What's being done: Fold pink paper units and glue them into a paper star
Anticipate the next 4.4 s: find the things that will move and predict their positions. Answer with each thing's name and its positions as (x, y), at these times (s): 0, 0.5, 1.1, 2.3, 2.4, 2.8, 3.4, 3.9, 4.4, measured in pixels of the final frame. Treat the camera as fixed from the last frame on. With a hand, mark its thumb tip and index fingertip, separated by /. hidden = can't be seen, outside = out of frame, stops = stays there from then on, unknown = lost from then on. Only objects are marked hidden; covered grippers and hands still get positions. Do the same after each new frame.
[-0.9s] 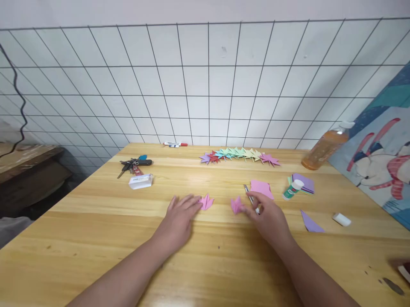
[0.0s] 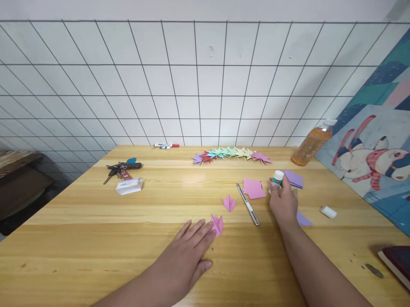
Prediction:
green and white glue stick: (277, 181) (242, 215) (233, 226) (228, 219) (228, 217) (226, 213) (225, 212) (228, 207) (225, 216)
left hand: (209, 262)/(220, 232) (215, 277)/(220, 234) unknown
right hand: (273, 184)/(278, 174) (237, 217)/(238, 213) (225, 225)/(230, 226) (220, 220)/(224, 214) (219, 219)/(223, 211) (216, 215)/(222, 211) (217, 215)/(221, 209) (223, 210)/(226, 204) (219, 218)/(222, 214)

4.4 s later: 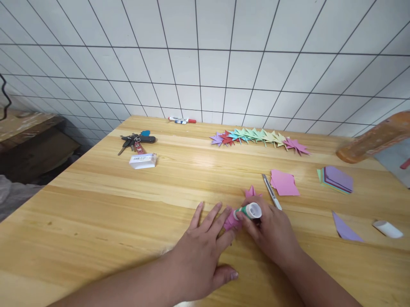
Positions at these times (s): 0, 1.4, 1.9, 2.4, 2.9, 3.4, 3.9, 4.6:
small folded pink paper unit: (250, 193) (250, 193) (250, 193) (250, 193) (252, 197) (242, 218) (240, 218) (238, 219)
green and white glue stick: (249, 211) (297, 205) (321, 177) (318, 181) (321, 184) stops
right hand: (240, 212)/(244, 208) (291, 205)/(299, 199) (315, 182)/(322, 172) (310, 186)/(331, 176) (259, 198)/(257, 196) (252, 219)/(250, 223) (249, 217)/(247, 222) (243, 218)/(246, 223)

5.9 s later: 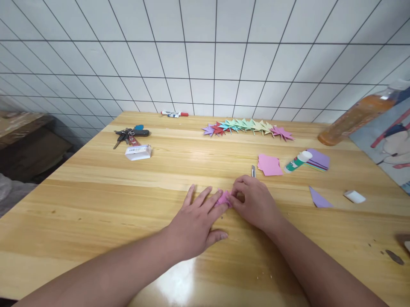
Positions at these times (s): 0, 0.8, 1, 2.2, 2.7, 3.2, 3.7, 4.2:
pink partial paper star: (223, 199) (225, 200) (225, 197) (227, 205) (227, 207) (220, 191) (220, 197) (219, 198)
left hand: (228, 235)/(230, 205) (229, 236)/(235, 211) (229, 235)/(235, 207) (224, 236)/(226, 218) (226, 228)/(224, 216) (222, 205)/(220, 198) (218, 198)/(219, 199) (220, 203)/(219, 205)
right hand: (230, 195)/(235, 199) (232, 196)/(237, 197) (232, 197)/(236, 196) (230, 193)/(234, 191) (232, 204)/(233, 204) (235, 197)/(235, 201) (224, 203)/(225, 177) (225, 200)/(226, 206)

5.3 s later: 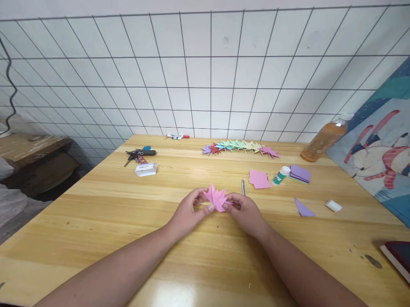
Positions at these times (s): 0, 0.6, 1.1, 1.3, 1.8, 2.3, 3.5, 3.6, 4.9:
pink partial paper star: (217, 199) (221, 199) (209, 190) stops
pink square paper sheet: (259, 179) (259, 179) (259, 179) (257, 179) (258, 177) (215, 203) (214, 208) (214, 207) (214, 211)
left hand: (212, 206)/(211, 194) (218, 229)/(227, 206) (213, 214)/(219, 201) (212, 208)/(217, 208) (216, 215)/(221, 219) (207, 201)/(220, 214) (218, 219)/(217, 222) (218, 216)/(216, 223) (216, 218)/(211, 222)
right hand: (223, 205)/(219, 204) (244, 200)/(239, 195) (266, 186)/(264, 183) (261, 190)/(259, 178) (260, 185)/(258, 187) (233, 205)/(226, 202) (223, 210)/(222, 212) (222, 211)/(222, 213) (219, 209)/(220, 216)

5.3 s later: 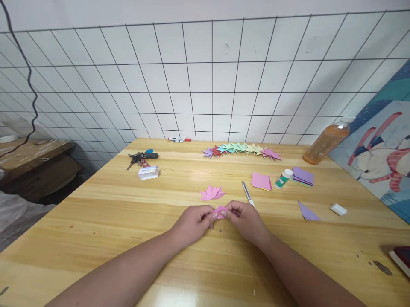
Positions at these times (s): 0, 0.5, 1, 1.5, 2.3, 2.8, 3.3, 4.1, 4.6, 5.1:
right hand: (222, 212)/(222, 217) (222, 210)/(224, 217) (222, 210)/(224, 218) (222, 210)/(225, 218) (223, 211)/(223, 217) (222, 213)/(221, 215) (223, 210)/(225, 217) (218, 216)/(221, 218) (229, 207)/(234, 212) (220, 213)/(226, 218)

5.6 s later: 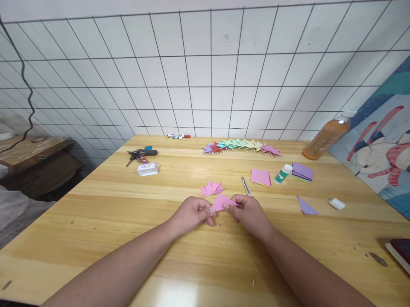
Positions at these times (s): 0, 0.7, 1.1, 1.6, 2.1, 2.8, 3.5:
left hand: (218, 209)/(216, 217) (215, 203)/(217, 217) (214, 202)/(220, 212) (215, 202)/(218, 208) (214, 207)/(217, 198) (220, 213)/(219, 210) (222, 215)/(223, 217)
right hand: (225, 205)/(233, 213) (228, 205)/(233, 211) (225, 207)/(229, 213) (227, 207)/(221, 195) (234, 211)/(222, 207) (222, 210)/(222, 211) (225, 206)/(225, 207)

